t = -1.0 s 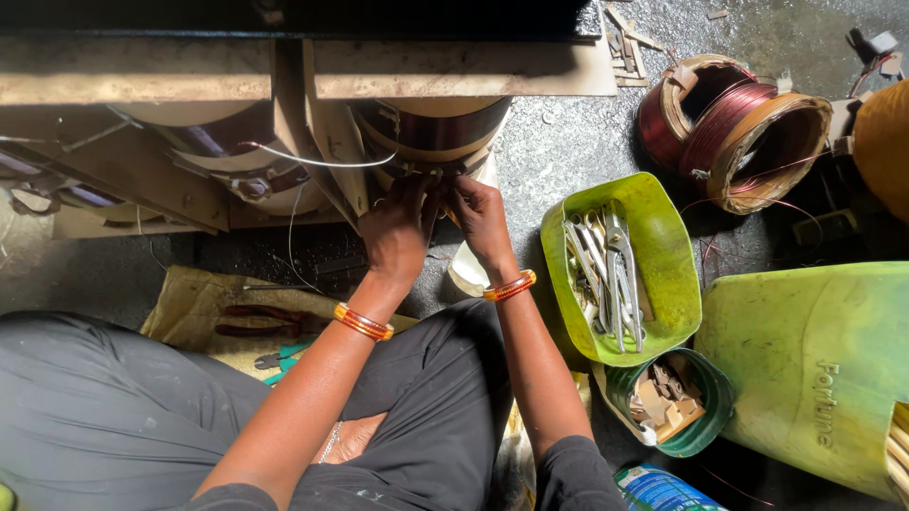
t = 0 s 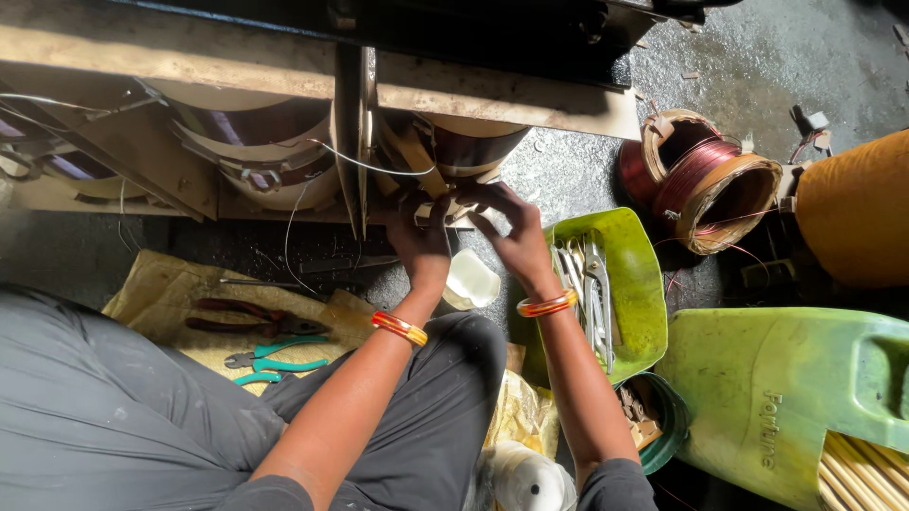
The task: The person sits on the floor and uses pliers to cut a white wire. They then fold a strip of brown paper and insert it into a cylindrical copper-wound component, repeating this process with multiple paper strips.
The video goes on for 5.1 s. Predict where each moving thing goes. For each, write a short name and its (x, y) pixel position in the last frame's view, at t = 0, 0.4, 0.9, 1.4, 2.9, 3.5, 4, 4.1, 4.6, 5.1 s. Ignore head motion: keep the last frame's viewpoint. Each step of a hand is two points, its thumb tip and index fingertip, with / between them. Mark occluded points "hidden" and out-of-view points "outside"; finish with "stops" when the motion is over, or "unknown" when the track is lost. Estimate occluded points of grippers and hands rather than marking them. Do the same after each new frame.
brown paper strip: (454, 210) (436, 204) (441, 209) (458, 233) (440, 209) (445, 221) (445, 203) (446, 201) (442, 203) (440, 215)
left hand: (444, 200)/(426, 190) (437, 215)/(424, 200) (447, 219)/(439, 207) (453, 225)/(438, 218) (442, 221)/(436, 201) (448, 224)/(439, 226) (446, 213)/(437, 198) (444, 206)/(439, 194) (439, 211)/(435, 197) (444, 220)/(434, 214)
right hand: (475, 220)/(469, 203) (454, 216)/(443, 197) (448, 203)/(452, 193) (462, 203)/(454, 191) (457, 211)/(446, 197) (463, 222)/(448, 205) (463, 212)/(454, 204) (459, 207)/(459, 198) (450, 219)/(447, 196) (452, 217)/(447, 207)

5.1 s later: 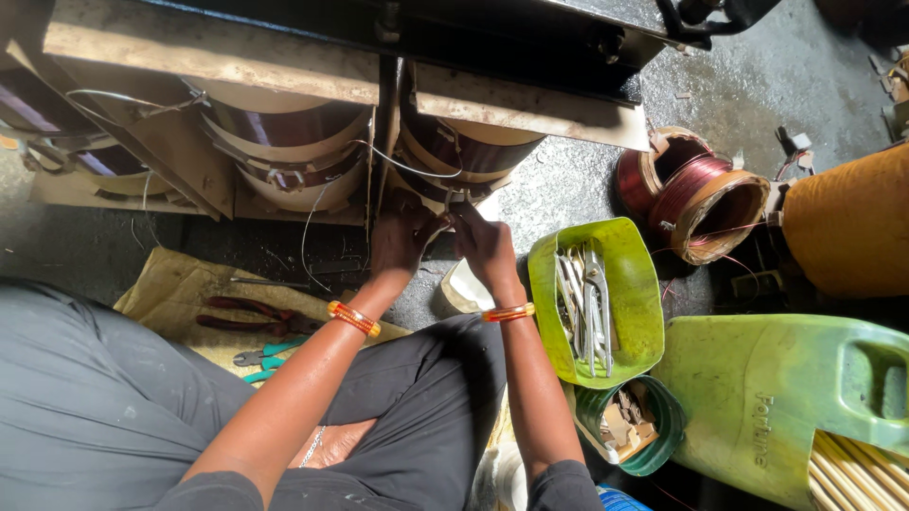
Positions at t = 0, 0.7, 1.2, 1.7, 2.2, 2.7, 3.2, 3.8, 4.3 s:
brown paper strip: (442, 220) (456, 215) (459, 201) (447, 219) (443, 214) (445, 219) (451, 216) (448, 212) (456, 203)
left hand: (445, 224)/(435, 219) (447, 216)/(444, 202) (449, 203)/(445, 198) (444, 218)/(445, 208) (436, 206)/(432, 200) (446, 209)/(441, 212) (434, 201)/(434, 205) (450, 219)/(454, 204) (449, 208)/(446, 196)
right hand: (453, 222)/(448, 212) (460, 225)/(450, 211) (452, 227)/(459, 204) (450, 224)/(446, 214) (458, 295)/(472, 277) (467, 288)/(478, 272) (445, 225)/(458, 210) (465, 217)/(462, 198) (470, 225)/(474, 215)

